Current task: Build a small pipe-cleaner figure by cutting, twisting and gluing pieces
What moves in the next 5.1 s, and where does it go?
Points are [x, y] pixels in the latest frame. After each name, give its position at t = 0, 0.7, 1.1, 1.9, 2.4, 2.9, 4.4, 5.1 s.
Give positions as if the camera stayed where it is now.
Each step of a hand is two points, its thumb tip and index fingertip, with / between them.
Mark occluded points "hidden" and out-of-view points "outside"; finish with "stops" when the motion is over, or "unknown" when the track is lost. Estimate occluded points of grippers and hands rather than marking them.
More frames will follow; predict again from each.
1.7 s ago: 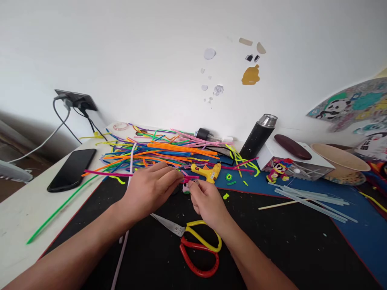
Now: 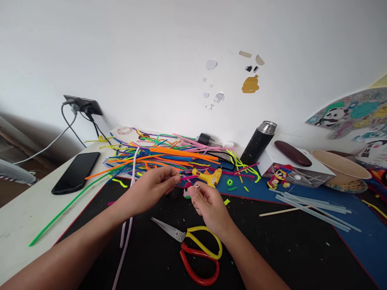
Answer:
long magenta pipe cleaner: [183, 177] [184, 185] [184, 186] [184, 183] [130, 191] [130, 188] [183, 185] [185, 186]
left hand: [184, 175]/[174, 188] [187, 181]/[173, 195] [190, 183]/[175, 195] [184, 180]/[178, 189] [182, 182]/[181, 186] [182, 182]/[182, 186] [186, 182]/[176, 193] [188, 186]/[178, 194]

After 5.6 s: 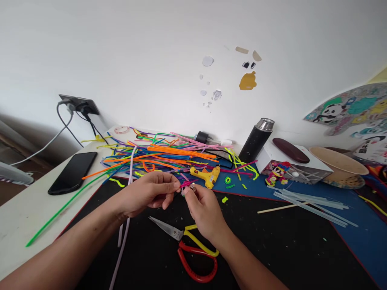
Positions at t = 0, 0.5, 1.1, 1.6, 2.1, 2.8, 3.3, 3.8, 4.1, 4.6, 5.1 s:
pink lighter: [193, 189] [191, 189] [191, 190] [190, 190] [192, 189] [192, 189] [188, 190] [201, 180] [206, 178] [208, 176] [205, 178]
long magenta pipe cleaner: [183, 185] [183, 184] [183, 185] [128, 187] [131, 180] [132, 180] [180, 177] [179, 177] [181, 179] [179, 175] [183, 182]
left hand: [186, 185]/[174, 193] [189, 180]/[178, 191] [188, 184]/[179, 192] [178, 184]/[180, 187] [177, 190]/[183, 189] [176, 191]/[182, 189] [179, 175]/[177, 182] [181, 176]/[171, 192] [183, 179]/[172, 192] [182, 175]/[171, 190] [185, 182]/[179, 191]
right hand: [184, 187]/[193, 202] [182, 189]/[189, 203] [183, 188]/[191, 203] [180, 188]/[192, 201] [182, 186]/[192, 202] [180, 186]/[193, 201] [178, 190]/[188, 202] [191, 177]/[193, 185] [193, 176]/[195, 181] [197, 173]/[197, 178] [192, 176]/[194, 182]

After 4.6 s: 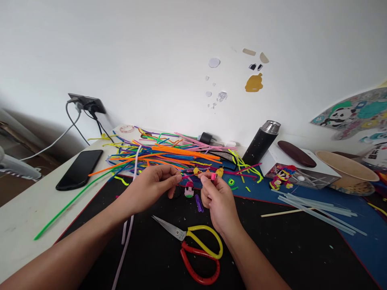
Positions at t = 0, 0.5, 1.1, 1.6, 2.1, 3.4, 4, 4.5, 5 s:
pink lighter: [213, 177] [210, 179] [211, 176] [202, 184] [197, 189] [198, 188] [197, 186] [197, 187] [200, 186]
long magenta pipe cleaner: [184, 175] [187, 182] [183, 172] [186, 181] [187, 185] [189, 184] [132, 180] [132, 179] [186, 175]
left hand: [187, 175]/[175, 190] [189, 182]/[183, 191] [184, 173]/[175, 189] [192, 179]/[180, 193] [193, 181]/[182, 194] [191, 184]/[183, 194] [182, 185]/[181, 189] [181, 188]/[187, 187] [181, 177]/[180, 181]
right hand: [201, 173]/[201, 179] [197, 177]/[198, 182] [202, 173]/[199, 180] [195, 180]/[198, 201] [188, 185]/[196, 203] [189, 185]/[198, 201] [188, 183]/[198, 201] [186, 184]/[197, 202] [191, 183]/[197, 196]

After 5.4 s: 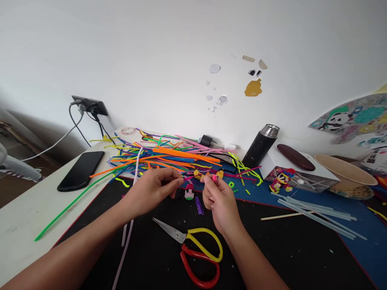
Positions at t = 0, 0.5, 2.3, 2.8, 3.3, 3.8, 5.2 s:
scissors with red and yellow handles: [192, 244] [192, 244] [192, 244] [192, 244] [192, 244] [179, 245] [177, 195]
pink lighter: [214, 178] [216, 178] [207, 180] [210, 188] [203, 190] stops
long magenta pipe cleaner: [185, 178] [187, 184] [184, 176] [185, 177] [185, 177] [180, 170] [145, 201]
left hand: [184, 178]/[178, 190] [187, 183]/[181, 193] [182, 179]/[179, 186] [183, 180]/[178, 187] [183, 180]/[178, 187] [180, 171]/[174, 180] [169, 160]/[167, 163]
right hand: [205, 174]/[203, 182] [204, 174]/[206, 181] [198, 179]/[197, 183] [204, 187]/[212, 199] [176, 238]/[184, 224] [169, 242]/[178, 237] [177, 199]/[176, 189]

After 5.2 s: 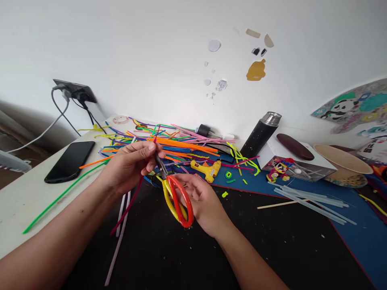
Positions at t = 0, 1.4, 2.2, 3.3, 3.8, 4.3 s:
scissors with red and yellow handles: [172, 186] [187, 185] [183, 196] [186, 196] stops
long magenta pipe cleaner: [136, 193] [116, 197] [96, 210] [89, 192] [93, 191] [99, 179]
left hand: [161, 149]/[160, 152] [163, 146]/[162, 154] [168, 150]/[163, 164] [172, 165]/[174, 169] [171, 166]/[176, 169] [170, 167]/[173, 173]
right hand: [171, 191]/[171, 180] [195, 187]/[173, 177] [174, 189]/[167, 185] [170, 187]/[171, 193] [170, 188]/[175, 200] [172, 190]/[174, 201]

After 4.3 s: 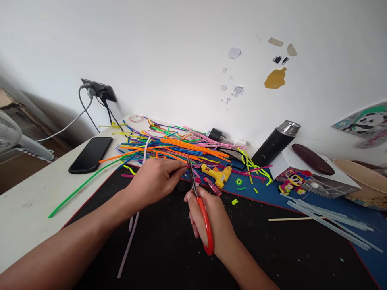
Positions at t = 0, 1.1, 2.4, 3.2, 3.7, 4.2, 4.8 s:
scissors with red and yellow handles: [198, 201] [206, 195] [224, 197] [187, 214] [180, 218] [181, 212] [181, 212]
long magenta pipe cleaner: [129, 176] [125, 184] [133, 182] stops
short magenta pipe cleaner piece: hidden hidden hidden [181, 153] [189, 172] [189, 173] [196, 184]
left hand: [184, 169]/[186, 175] [185, 172]/[183, 177] [199, 174]/[197, 174] [189, 157]/[180, 155] [192, 174]/[189, 174] [191, 174]/[189, 171] [194, 185]/[196, 184]
right hand: [185, 191]/[185, 203] [194, 182]/[191, 190] [207, 185]/[198, 194] [185, 220]/[190, 213] [183, 222]/[181, 210] [189, 196]/[186, 201] [199, 185]/[198, 188]

